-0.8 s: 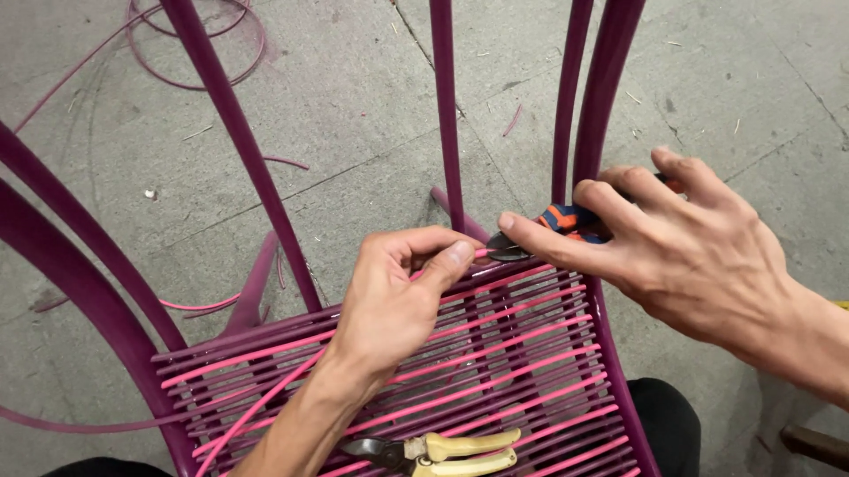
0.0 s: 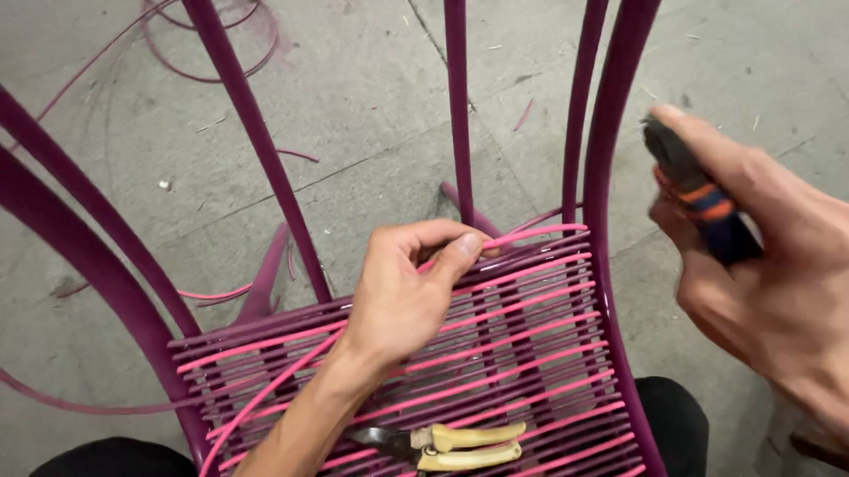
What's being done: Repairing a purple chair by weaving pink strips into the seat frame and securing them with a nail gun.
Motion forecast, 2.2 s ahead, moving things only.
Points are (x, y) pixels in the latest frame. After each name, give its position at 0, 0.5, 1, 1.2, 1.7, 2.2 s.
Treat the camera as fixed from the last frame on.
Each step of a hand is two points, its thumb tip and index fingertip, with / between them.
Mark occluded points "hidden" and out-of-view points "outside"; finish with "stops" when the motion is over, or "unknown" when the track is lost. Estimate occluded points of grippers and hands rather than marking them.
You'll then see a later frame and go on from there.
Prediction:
blue and orange cutting pliers: (703, 199) (523, 419) (547, 416) stops
long pink plastic strip: (322, 347) (316, 294) (473, 240) (472, 239) (469, 242) (342, 288)
long purple plastic strip: (80, 408) (80, 408) (70, 400) (65, 389) (102, 363) (144, 355)
left hand: (472, 245)/(481, 245) (468, 261)/(440, 246) (452, 247)/(447, 233) (450, 249)/(439, 249) (445, 250)/(452, 235) (467, 258)/(475, 250)
right hand: (653, 239)/(628, 146) (532, 433)/(504, 383) (537, 262)/(533, 220) (515, 236)/(511, 204) (542, 259)/(497, 229) (542, 255)/(500, 226)

